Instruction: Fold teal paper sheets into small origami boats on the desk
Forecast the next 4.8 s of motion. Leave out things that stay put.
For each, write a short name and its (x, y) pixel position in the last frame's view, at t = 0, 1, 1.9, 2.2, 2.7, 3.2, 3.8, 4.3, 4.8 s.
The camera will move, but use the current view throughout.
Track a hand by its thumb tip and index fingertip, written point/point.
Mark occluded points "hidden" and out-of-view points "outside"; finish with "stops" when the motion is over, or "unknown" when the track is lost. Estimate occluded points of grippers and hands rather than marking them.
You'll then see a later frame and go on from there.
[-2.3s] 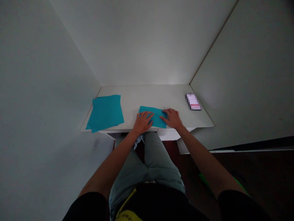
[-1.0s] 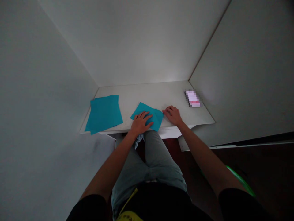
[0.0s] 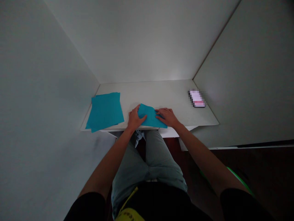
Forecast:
teal paper sheet: (151, 117) (153, 118) (153, 118) (154, 119) (154, 122) (155, 117) (156, 124) (156, 125) (156, 121)
left hand: (146, 116)/(140, 105) (150, 126)/(150, 120) (148, 119)/(149, 113) (149, 123)/(153, 119) (145, 128)/(147, 122) (143, 114)/(139, 108) (143, 130)/(146, 121) (145, 124)/(145, 120) (145, 121)/(141, 116)
right hand: (156, 116)/(155, 115) (158, 126)/(156, 118) (159, 116)/(155, 112) (159, 120)/(155, 117) (165, 127)/(162, 122) (164, 113)/(165, 109) (168, 129)/(162, 120) (167, 124)/(163, 121) (165, 118)/(164, 112)

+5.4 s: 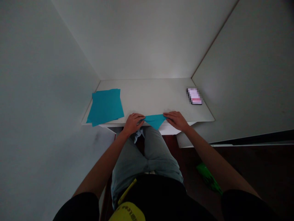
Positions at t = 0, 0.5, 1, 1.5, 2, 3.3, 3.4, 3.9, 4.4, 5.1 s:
teal paper sheet: (155, 121) (154, 117) (155, 105) (154, 106) (154, 107) (155, 106) (154, 105) (150, 107) (147, 107) (153, 115)
left hand: (144, 121)/(146, 118) (145, 117)/(144, 117) (146, 111)/(145, 110) (145, 110)/(144, 110) (146, 110)/(143, 112) (146, 113)/(145, 108) (146, 113)/(146, 106) (146, 112)/(145, 104) (143, 109)/(143, 102) (148, 118)/(149, 112)
right hand: (167, 119)/(162, 116) (167, 119)/(166, 118) (166, 107)/(165, 106) (163, 109)/(163, 106) (162, 110)/(163, 106) (163, 104)/(163, 100) (159, 104)/(161, 98) (150, 108)/(149, 103) (151, 108)/(150, 102) (161, 115)/(159, 113)

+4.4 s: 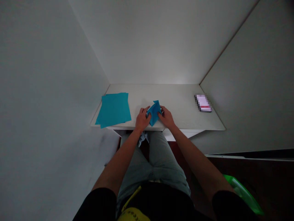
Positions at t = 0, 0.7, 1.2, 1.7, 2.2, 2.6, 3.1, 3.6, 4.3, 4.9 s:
teal paper sheet: (154, 112) (159, 120) (161, 121) (161, 124) (162, 113) (163, 116) (159, 109) (160, 112) stops
left hand: (150, 113)/(150, 106) (155, 123)/(156, 118) (155, 118)/(154, 117) (157, 131)/(161, 121) (155, 112)/(156, 109) (159, 116)/(158, 111) (159, 117)/(158, 108) (160, 118)/(159, 109) (154, 112)/(155, 107) (157, 113)/(156, 110)
right hand: (158, 113)/(157, 107) (168, 121)/(165, 118) (168, 118)/(169, 118) (167, 130)/(163, 121) (169, 113)/(167, 110) (168, 112)/(165, 112) (157, 114)/(159, 105) (158, 114)/(156, 107) (164, 110)/(160, 108) (161, 112)/(161, 113)

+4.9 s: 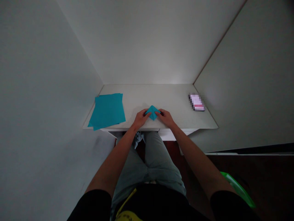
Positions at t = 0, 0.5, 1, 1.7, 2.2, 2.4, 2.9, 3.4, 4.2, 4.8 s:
teal paper sheet: (153, 112) (153, 110) (154, 108) (154, 110) (152, 110) (151, 111) (155, 115) (180, 89) stops
left hand: (151, 113)/(150, 110) (148, 110)/(148, 112) (145, 106)/(144, 110) (145, 107)/(145, 116) (140, 105)/(143, 111) (139, 105)/(142, 112) (140, 105)/(144, 108) (147, 108)/(149, 111) (132, 120)/(131, 116) (108, 128)/(108, 127)
right hand: (155, 112)/(155, 113) (160, 108)/(159, 111) (163, 106)/(164, 109) (164, 105)/(163, 114) (163, 107)/(162, 103) (160, 111)/(160, 106) (166, 121)/(164, 122) (177, 98)/(176, 95) (166, 107)/(165, 105) (166, 107)/(166, 107)

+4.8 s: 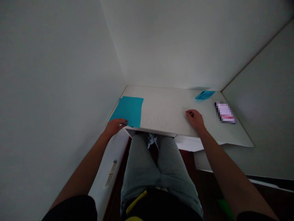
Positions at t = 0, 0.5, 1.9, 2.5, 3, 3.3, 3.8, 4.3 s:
teal paper sheet: (128, 111) (128, 108) (180, 109) (176, 116) (177, 114) (175, 120) stops
left hand: (128, 125)/(127, 125) (127, 118)/(127, 119) (166, 112)/(163, 110) (164, 111)/(161, 109) (161, 110)/(160, 109) (163, 111)/(162, 106) (164, 111)/(162, 108) (164, 113)/(160, 106)
right hand: (187, 113)/(186, 113) (186, 113)/(185, 113) (190, 112)/(187, 111) (188, 114)/(187, 113) (191, 114)/(191, 116) (191, 114)/(188, 114) (191, 113)/(187, 112) (184, 116)/(185, 117)

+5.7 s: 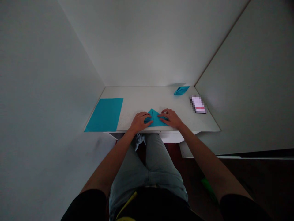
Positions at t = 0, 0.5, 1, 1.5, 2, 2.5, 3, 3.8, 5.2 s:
teal paper sheet: (154, 118) (154, 119) (154, 120) (154, 120) (155, 121) (155, 127) (157, 118) (157, 128) (158, 127)
left hand: (152, 122)/(152, 118) (152, 127)/(152, 121) (151, 130)/(152, 121) (149, 124)/(152, 121) (147, 123)/(151, 121) (144, 132)/(149, 128) (147, 116)/(146, 112) (144, 132)/(148, 124) (146, 123)/(147, 119)
right hand: (160, 119)/(157, 116) (158, 127)/(155, 117) (159, 129)/(156, 118) (161, 122)/(158, 120) (164, 121)/(158, 119) (166, 132)/(161, 127) (167, 115)/(168, 112) (172, 134)/(164, 125) (168, 123)/(167, 121)

